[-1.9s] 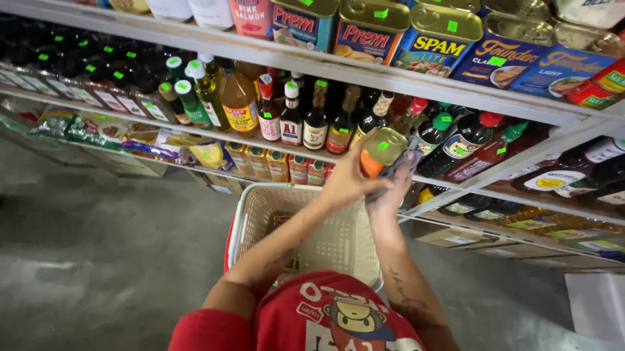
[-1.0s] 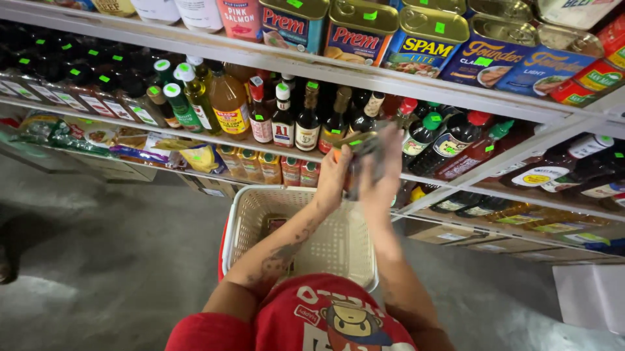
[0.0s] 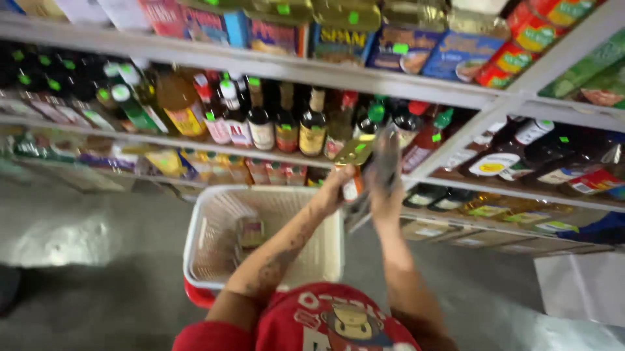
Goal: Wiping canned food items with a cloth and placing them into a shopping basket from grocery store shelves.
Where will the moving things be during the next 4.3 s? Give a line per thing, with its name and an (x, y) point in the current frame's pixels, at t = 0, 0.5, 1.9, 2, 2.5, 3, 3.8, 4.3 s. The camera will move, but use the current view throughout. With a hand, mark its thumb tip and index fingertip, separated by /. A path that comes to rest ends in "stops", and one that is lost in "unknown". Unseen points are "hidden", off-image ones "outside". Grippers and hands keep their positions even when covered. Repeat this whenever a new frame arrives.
gray cloth: (377, 175) (405, 172) (352, 157) (344, 168) (363, 174) (354, 167) (361, 190) (339, 167)
orange Prem can with gold lid: (355, 164) (385, 170) (336, 151) (337, 150) (342, 143) (337, 159) (345, 169) (341, 149)
left hand: (351, 165)/(355, 167) (395, 195)/(375, 141) (328, 145)/(340, 157) (335, 150)/(340, 155) (363, 158)/(321, 120) (337, 157)/(346, 126) (332, 134)/(351, 125) (360, 147)/(342, 120)
right hand: (370, 173)/(390, 137) (423, 155)/(400, 145) (349, 152)/(363, 122) (327, 160)/(350, 133) (344, 173)/(366, 146) (357, 168)/(368, 128) (366, 145)/(346, 144) (324, 178)/(350, 136)

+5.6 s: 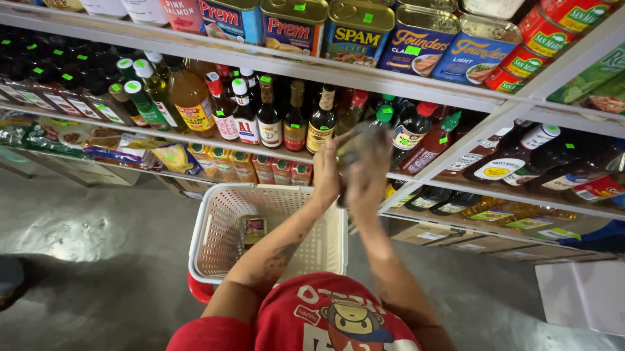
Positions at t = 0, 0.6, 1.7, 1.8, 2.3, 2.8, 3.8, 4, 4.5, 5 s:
gray cloth: (359, 146) (394, 171) (386, 163) (377, 152) (372, 190) (381, 151) (376, 146) (358, 138) (369, 138) outside
orange Prem can with gold lid: (350, 156) (370, 145) (364, 143) (357, 143) (367, 158) (354, 153) (341, 160) (339, 166) (331, 138) outside
left hand: (339, 130)/(355, 133) (337, 137)/(328, 125) (357, 129)/(347, 115) (346, 131)/(345, 122) (360, 133)/(371, 126) (337, 130)/(345, 143) (352, 181)/(336, 142) (348, 180)/(340, 145) (340, 166)/(317, 109) outside
right hand: (354, 163)/(363, 136) (389, 151)/(418, 151) (372, 141)/(397, 131) (361, 155)/(397, 128) (393, 154)/(368, 145) (385, 130)/(368, 134) (377, 143)/(375, 132) (345, 143)/(359, 116) (360, 154)/(366, 117) outside

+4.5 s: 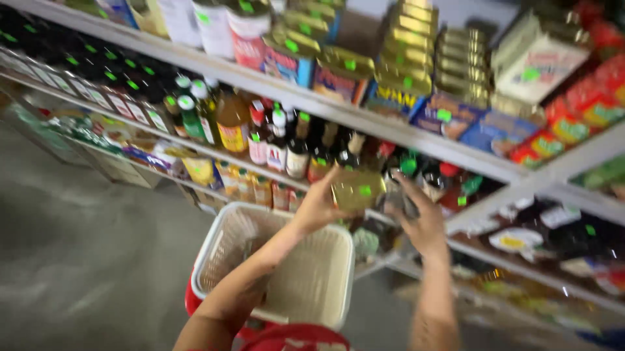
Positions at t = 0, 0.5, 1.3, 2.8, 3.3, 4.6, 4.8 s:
gray cloth: (394, 197) (452, 56) (416, 45) (390, 87) (390, 89) (283, 311) (282, 314)
orange Prem can with gold lid: (357, 190) (417, 14) (375, 27) (370, 50) (370, 50) hidden hidden
left hand: (362, 218)/(349, 162) (398, 45)/outside (368, 39)/(380, 14) (351, 79)/(360, 60) (325, 72)/(335, 45) (263, 307)/(260, 303) (268, 308)/(269, 308)
right hand: (383, 210)/(394, 177) (430, 58)/outside (394, 49)/(399, 26) (389, 97)/(384, 76) (393, 98)/(389, 67) (282, 294)/(290, 294) (284, 301)/(286, 300)

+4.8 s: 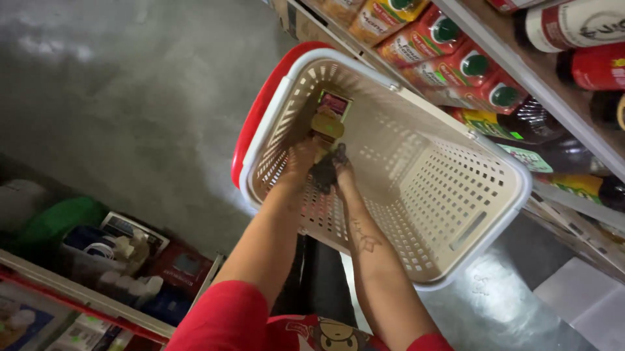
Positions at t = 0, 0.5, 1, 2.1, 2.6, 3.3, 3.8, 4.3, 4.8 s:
gray cloth: (327, 170) (401, 186) outside outside outside outside outside outside outside
green-sided luncheon meat can with gold lid: (320, 146) (375, 182) (561, 129) outside outside outside outside outside outside
left hand: (311, 149)/(311, 148) (372, 192)/(377, 162) (592, 171)/(557, 76) outside outside outside outside outside outside
right hand: (334, 159)/(335, 154) (396, 164)/(418, 150) outside outside unknown

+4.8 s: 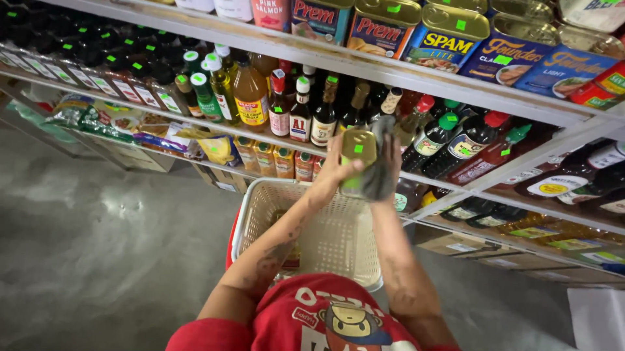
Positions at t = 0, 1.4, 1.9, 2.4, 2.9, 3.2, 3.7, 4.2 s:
gray cloth: (378, 168) (367, 169) (369, 166) (383, 129) (381, 140) (398, 149) (362, 174) (368, 161)
green-sided luncheon meat can with gold lid: (357, 158) (353, 150) (345, 146) (362, 165) (355, 155) (368, 156) (361, 141) (353, 143)
left hand: (365, 165)/(350, 124) (365, 154)/(357, 142) (332, 128)/(353, 137) (369, 200)/(358, 138) (347, 150)/(348, 145) (379, 151)/(351, 129) (369, 148)/(349, 119) (356, 151)/(358, 128)
right hand: (398, 139)/(387, 124) (365, 147)/(386, 130) (376, 155)/(386, 135) (386, 139)/(398, 124) (376, 139)/(382, 124) (394, 144)/(399, 138) (349, 189)/(367, 164) (365, 168)/(376, 146)

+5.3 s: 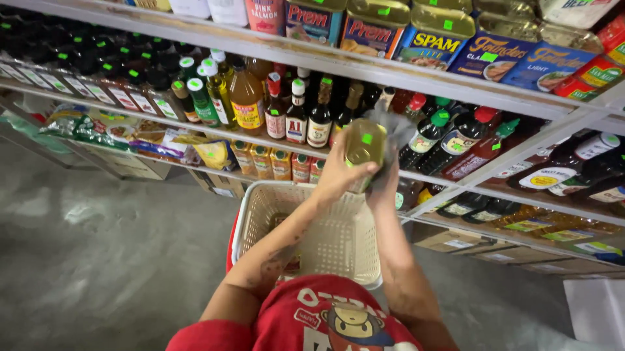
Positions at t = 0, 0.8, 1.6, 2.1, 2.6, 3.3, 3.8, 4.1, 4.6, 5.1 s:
gray cloth: (393, 141) (393, 156) (383, 158) (377, 152) (380, 156) (387, 165) (416, 131) outside outside outside
green-sided luncheon meat can with gold lid: (364, 151) (365, 143) (356, 142) (352, 150) (349, 144) (371, 147) (366, 141) (419, 4) outside outside
left hand: (383, 171)/(357, 121) (367, 159)/(357, 124) (339, 132)/(327, 109) (342, 165)/(342, 133) (344, 137)/(315, 123) (388, 183)/(356, 118) (370, 166)/(366, 120) (418, 37)/outside outside outside
right hand: (392, 148)/(382, 137) (410, 136)/(396, 127) (386, 142)/(372, 136) (393, 132)/(367, 125) (361, 161)/(375, 153) (391, 144)/(383, 142) (410, 130)/(415, 106) (449, 35)/outside outside outside

